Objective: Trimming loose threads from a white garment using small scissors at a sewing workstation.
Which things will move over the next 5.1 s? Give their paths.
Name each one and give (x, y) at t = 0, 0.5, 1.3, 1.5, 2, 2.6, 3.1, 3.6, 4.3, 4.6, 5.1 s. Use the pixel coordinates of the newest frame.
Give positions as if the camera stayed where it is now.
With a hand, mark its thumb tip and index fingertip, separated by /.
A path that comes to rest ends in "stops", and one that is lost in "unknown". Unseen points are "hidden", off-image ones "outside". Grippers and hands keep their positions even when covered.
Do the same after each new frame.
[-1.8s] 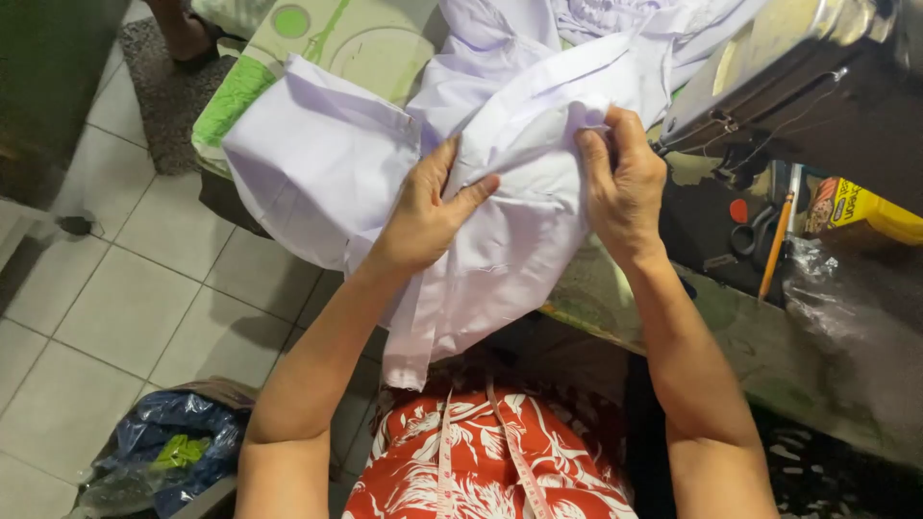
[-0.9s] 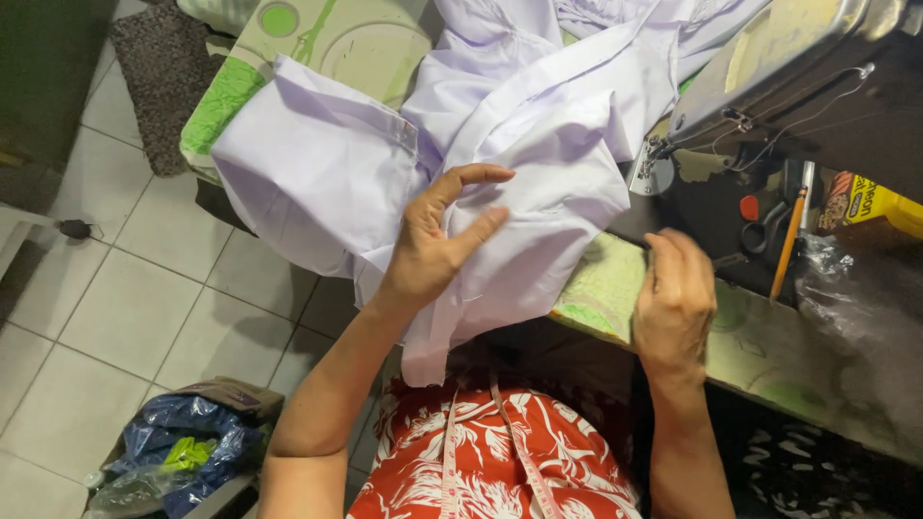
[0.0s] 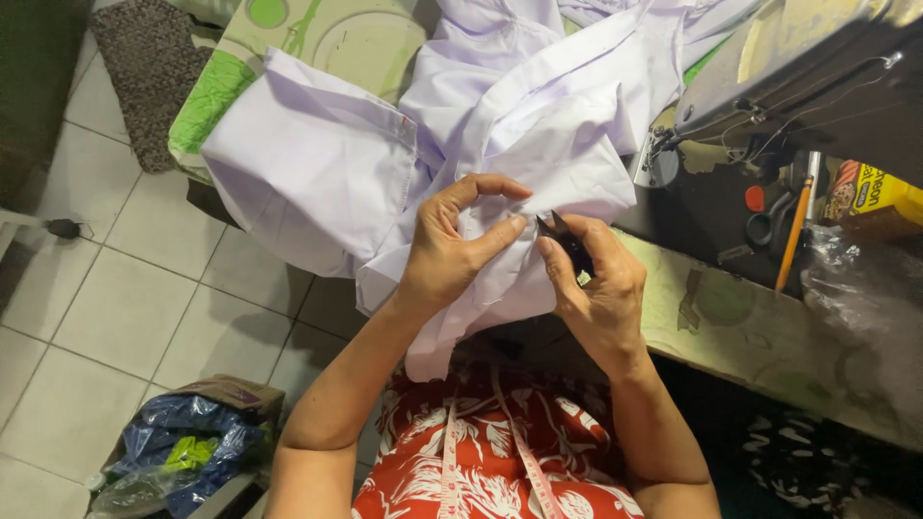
small black thread snips: (568, 244) (571, 248) (560, 251) (571, 259) (570, 263) (571, 261) (571, 253) (569, 256) (566, 260) (555, 268) (553, 266)
left hand: (527, 222)/(527, 192) (533, 228)/(531, 200) (539, 236)/(537, 208) (532, 232)/(535, 205) (535, 232)/(542, 209) (541, 238)/(542, 207) (538, 238)/(546, 210) (530, 242)/(535, 229) (516, 234)/(518, 210) (511, 236)/(519, 211) (511, 238)/(520, 218)
right hand: (543, 237)/(549, 222) (550, 240)/(554, 226) (551, 243)/(552, 231) (558, 249)/(557, 237) (551, 252)/(556, 238) (553, 248)/(560, 241) (549, 239)/(556, 237) (565, 239)/(568, 235) (544, 250)/(549, 241) (530, 254)/(533, 247) (530, 252)/(534, 245)

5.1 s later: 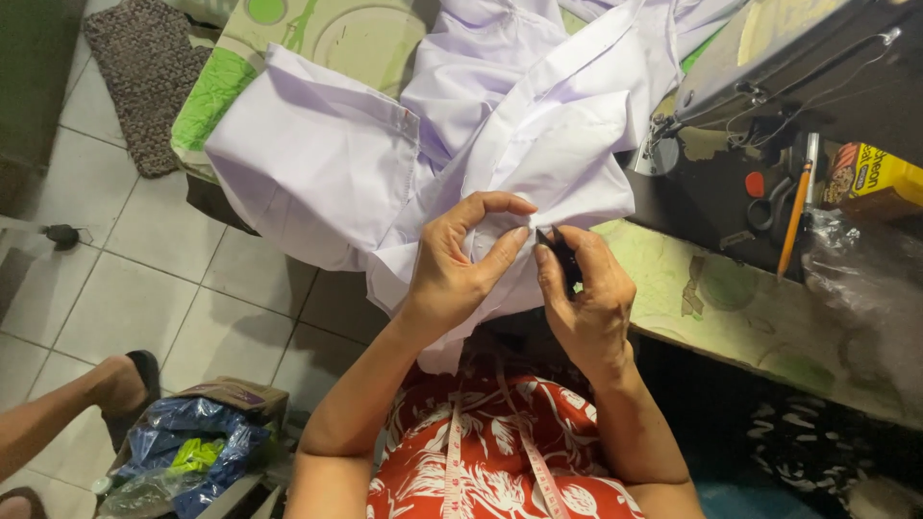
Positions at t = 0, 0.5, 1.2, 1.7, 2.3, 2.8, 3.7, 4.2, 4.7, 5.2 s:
white garment: (480, 159) (480, 160) (482, 159) (479, 158) (478, 155) (478, 155) (457, 145) (454, 138) stops
small black thread snips: (564, 258) (567, 249) (585, 258) (595, 254) (641, 228) (626, 174) (541, 125) (590, 125) (547, 199) (548, 201)
left hand: (523, 231)/(531, 210) (538, 229)/(542, 208) (537, 248)/(532, 207) (532, 242)/(526, 206) (524, 234)/(530, 190) (498, 182)/(506, 137) (495, 182)/(496, 167) (504, 182)/(500, 173) (510, 185)/(504, 163) (513, 189)/(508, 167)
right hand: (540, 245)/(544, 237) (559, 241)/(560, 237) (541, 234)/(553, 234) (535, 237)/(556, 225) (597, 201)/(611, 207) (573, 160)/(589, 142) (510, 127)/(514, 97) (556, 125)/(584, 88) (524, 194)/(527, 181) (523, 193)/(527, 182)

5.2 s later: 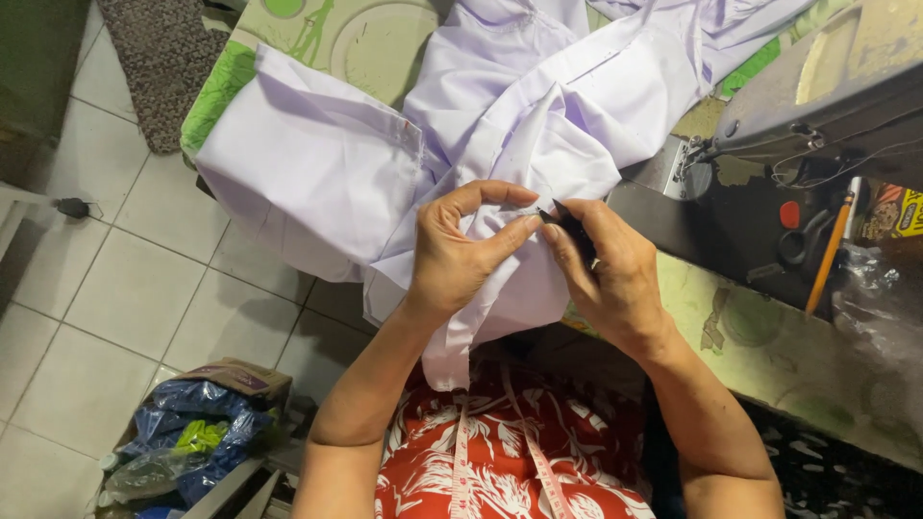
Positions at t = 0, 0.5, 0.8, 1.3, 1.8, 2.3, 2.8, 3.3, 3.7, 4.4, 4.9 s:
white garment: (480, 159) (482, 161) (482, 163) (482, 167) (480, 169) (482, 171) stops
small black thread snips: (574, 234) (571, 234) (579, 248) (579, 253) (610, 258) (578, 270) (578, 254) (588, 278) (581, 281) stops
left hand: (538, 220)/(534, 197) (543, 222)/(537, 199) (542, 224)/(538, 198) (543, 230)/(540, 204) (538, 238)/(538, 214) (537, 241)/(537, 216) (543, 245)/(540, 223) (534, 247)/(535, 222) (539, 253)/(537, 228) (541, 252)/(540, 232) (542, 255)/(541, 235)
right hand: (548, 224)/(552, 211) (559, 229)/(557, 220) (556, 241)/(561, 228) (556, 241)/(563, 227) (584, 244)/(585, 235) (551, 256)/(557, 239) (567, 248)/(560, 242) (564, 269)/(570, 252) (560, 268)/(563, 253) (552, 268)/(557, 254) (554, 273)/(562, 258)

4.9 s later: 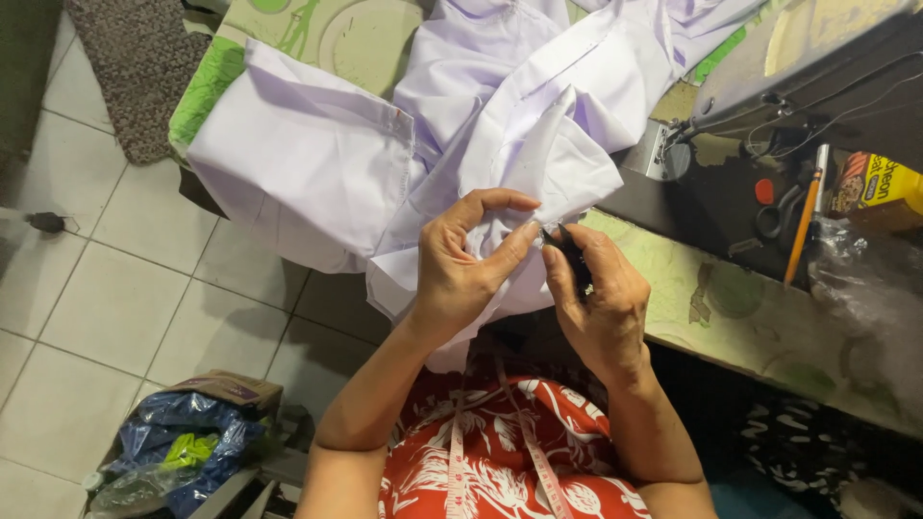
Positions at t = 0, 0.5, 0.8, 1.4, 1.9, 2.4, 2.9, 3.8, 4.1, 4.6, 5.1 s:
small black thread snips: (571, 257) (575, 257) (576, 256) (568, 250) (566, 251) (600, 247) (579, 254) (575, 251) (591, 250) (580, 249) (578, 249)
left hand: (537, 228)/(535, 208) (541, 229)/(540, 211) (540, 228)/(540, 210) (540, 229)/(540, 212) (542, 232)/(550, 225) (535, 228)/(551, 210) (547, 233)/(548, 214) (552, 236)/(549, 218) (548, 227)/(551, 203) stops
right hand: (548, 248)/(555, 234) (552, 246)/(557, 232) (554, 247)/(559, 230) (551, 251)/(547, 246) (554, 244)/(554, 232) (583, 235)/(582, 227) (556, 242)/(557, 237) (560, 247)/(554, 240) (579, 241)/(573, 232) (559, 235)/(561, 227) (559, 241)/(559, 236)

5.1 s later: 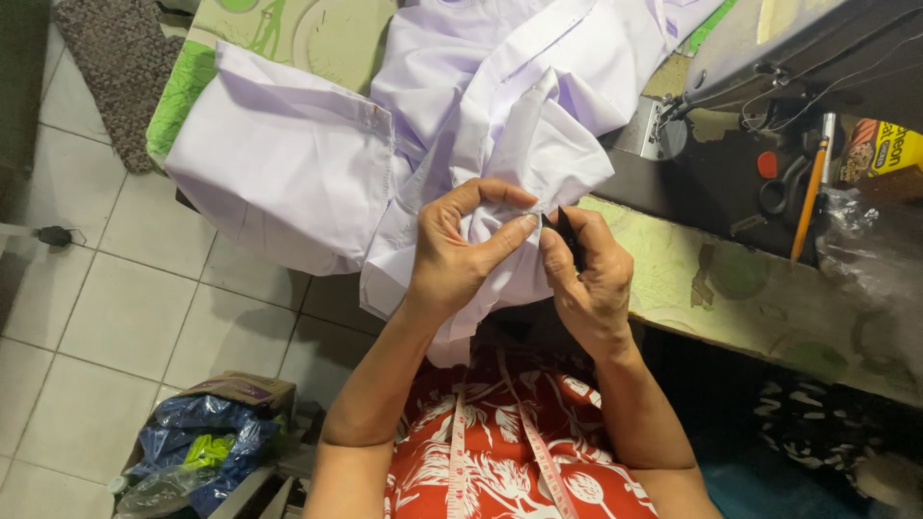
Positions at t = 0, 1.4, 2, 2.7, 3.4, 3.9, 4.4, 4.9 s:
small black thread snips: (568, 239) (574, 228) (574, 231) (573, 234) (575, 235) (577, 234) (578, 240) (661, 268)
left hand: (539, 222)/(533, 202) (538, 221)/(534, 201) (541, 228)/(538, 205) (542, 233)/(540, 207) (548, 241)/(549, 211) (544, 237)/(548, 207) (547, 240)/(551, 211) (522, 235)/(558, 186)
right hand: (548, 232)/(548, 226) (560, 226)/(550, 211) (565, 229)/(554, 213) (568, 235)/(561, 224) (569, 232)/(566, 222) (577, 230)/(574, 222) (567, 236)/(564, 228) (611, 244)/(625, 207)

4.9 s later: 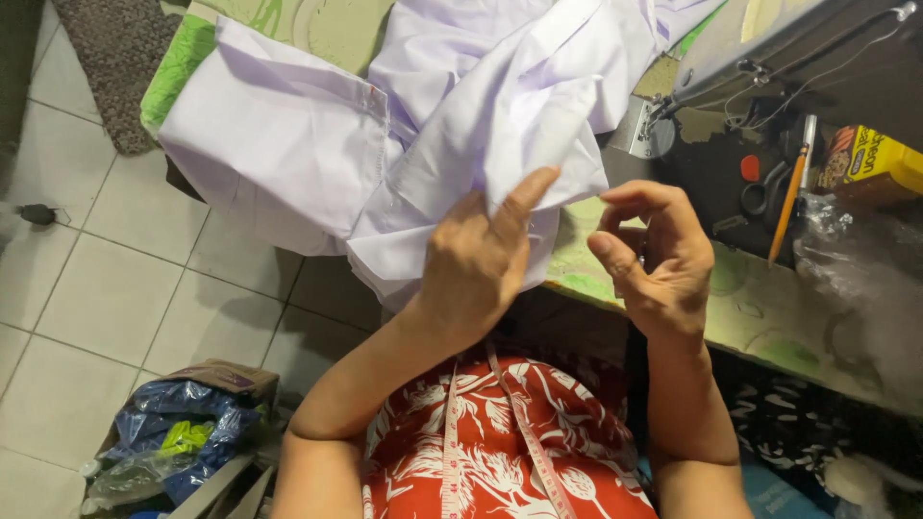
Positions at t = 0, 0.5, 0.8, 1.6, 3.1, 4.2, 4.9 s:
white garment: (454, 141) (465, 158) (461, 159) (458, 162) (463, 173) (466, 172) (474, 179)
small black thread snips: (645, 255) (669, 235) (600, 271) (631, 238) (621, 266) (653, 261) (579, 308)
left hand: (511, 218)/(548, 168) (537, 282)/(554, 259) (530, 252)/(533, 245) (509, 254)/(506, 254) (547, 267)/(543, 260) (548, 269)/(543, 272) (549, 285)/(548, 280)
right hand: (597, 231)/(612, 196) (634, 222)/(634, 201) (558, 268)/(615, 197) (604, 224)/(602, 221) (576, 257)/(584, 249) (612, 247)/(629, 241) (568, 297)/(565, 281)

